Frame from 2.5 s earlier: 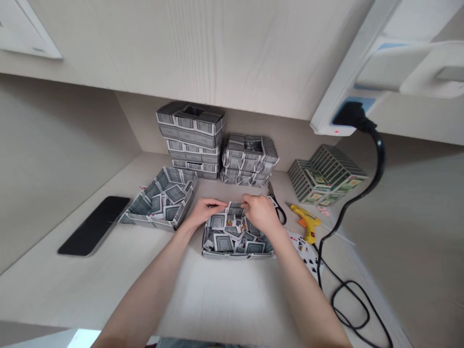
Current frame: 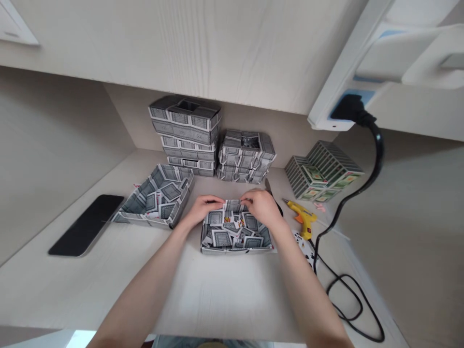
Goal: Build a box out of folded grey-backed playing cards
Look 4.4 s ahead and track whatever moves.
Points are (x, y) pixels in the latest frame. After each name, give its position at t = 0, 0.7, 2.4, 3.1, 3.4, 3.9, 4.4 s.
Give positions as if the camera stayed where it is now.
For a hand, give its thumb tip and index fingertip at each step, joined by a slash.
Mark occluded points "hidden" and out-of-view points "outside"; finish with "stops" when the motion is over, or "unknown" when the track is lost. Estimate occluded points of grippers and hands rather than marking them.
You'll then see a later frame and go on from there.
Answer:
left hand: (224, 206)/(225, 204) (217, 195)/(223, 203) (220, 198)/(223, 204) (221, 200)/(224, 204) (222, 202)/(224, 204) stops
right hand: (244, 201)/(239, 201) (220, 222)/(219, 225) (256, 201)/(254, 201) unknown

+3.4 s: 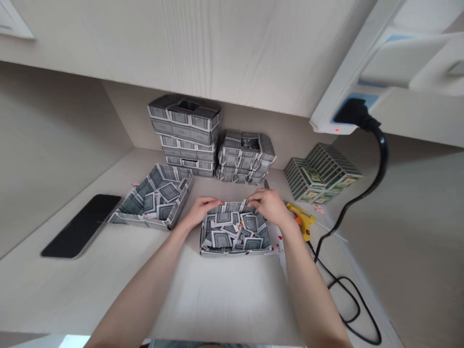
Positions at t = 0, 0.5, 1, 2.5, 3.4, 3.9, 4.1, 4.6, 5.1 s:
left hand: (222, 203)/(223, 206) (224, 204)/(223, 211) (223, 204)/(223, 210) (224, 204)/(224, 209) (224, 204)/(225, 208) (225, 205)/(226, 209) (225, 205)/(225, 209) (227, 206)/(232, 205) (236, 214)/(230, 212)
right hand: (251, 202)/(246, 203) (250, 201)/(246, 203) (256, 205)/(245, 204) (253, 203)/(245, 206) (255, 204)/(248, 207) (254, 204)/(248, 207) (254, 204)/(247, 207) (264, 207)/(258, 205) (259, 204)/(252, 207)

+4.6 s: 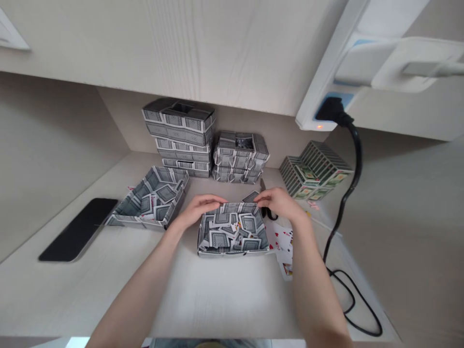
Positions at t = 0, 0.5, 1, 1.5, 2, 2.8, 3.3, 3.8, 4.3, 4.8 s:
grey playing-card box: (232, 230) (225, 236) (226, 236) (225, 238) (228, 238) (229, 239) (229, 239) (230, 240) (227, 240) (230, 231)
left hand: (221, 205)/(227, 204) (232, 213)/(226, 212) (233, 214)/(225, 213) (234, 215)/(226, 212) (236, 213)/(232, 213) (237, 215)/(233, 213) (236, 215)/(233, 214) (236, 215)/(233, 213) (240, 214)/(230, 216) (235, 204)/(229, 204)
right hand: (259, 205)/(253, 203) (254, 202)/(248, 205) (245, 203)/(238, 206) (243, 205)/(238, 208) (246, 205)/(240, 208) (244, 207)/(239, 211) (243, 208)/(240, 210) (248, 206)/(242, 208) (244, 206)/(239, 208) (254, 196)/(246, 195)

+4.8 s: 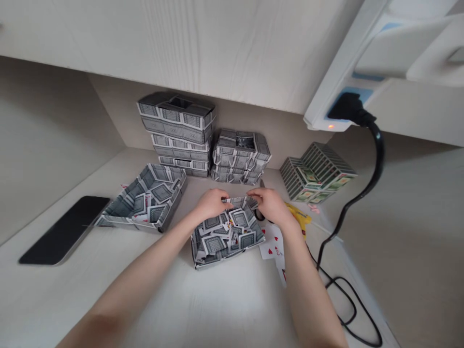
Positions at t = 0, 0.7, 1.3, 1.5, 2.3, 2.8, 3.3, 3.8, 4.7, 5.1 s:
grey playing-card box: (228, 234) (228, 235) (228, 236) (228, 235) (228, 237) (222, 251) stops
left hand: (234, 206)/(228, 205) (235, 206)/(229, 206) (236, 205)/(231, 207) (236, 205)/(232, 207) (237, 206)/(231, 209) (217, 213)/(221, 198) (216, 209)/(223, 195) (219, 202)/(224, 201) (221, 201)/(223, 205) (221, 201)/(222, 208)
right hand: (254, 198)/(245, 196) (245, 198)/(242, 200) (250, 202)/(248, 206) (248, 204)/(246, 206) (245, 202)/(247, 210) (234, 220)/(225, 217) (226, 231)/(215, 221) (232, 224)/(229, 223) (238, 195)/(241, 190) (240, 202)/(244, 204)

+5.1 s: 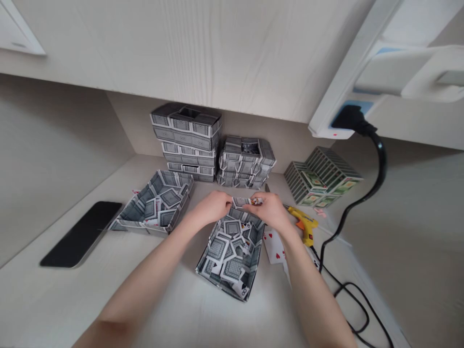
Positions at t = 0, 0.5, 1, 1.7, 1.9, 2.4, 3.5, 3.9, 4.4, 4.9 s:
right hand: (247, 206)/(251, 208) (247, 207)/(249, 210) (241, 207)/(241, 207) (243, 208)/(239, 213) (246, 209)/(242, 210) (246, 206)/(244, 204) (242, 209)/(241, 208) stops

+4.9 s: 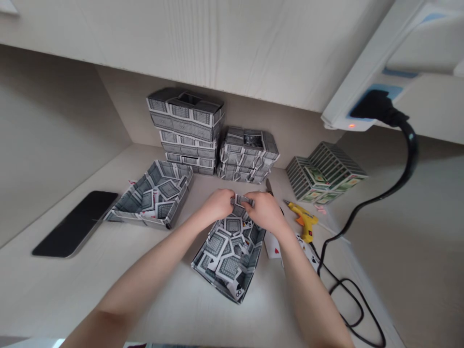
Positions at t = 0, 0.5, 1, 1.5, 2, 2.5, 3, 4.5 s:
left hand: (230, 206)/(232, 205) (229, 206)/(232, 206) (230, 207)/(235, 205) (230, 206)/(232, 207) (232, 207)/(229, 210) (231, 208)/(225, 211) (231, 209)/(225, 210) (235, 208)/(236, 205)

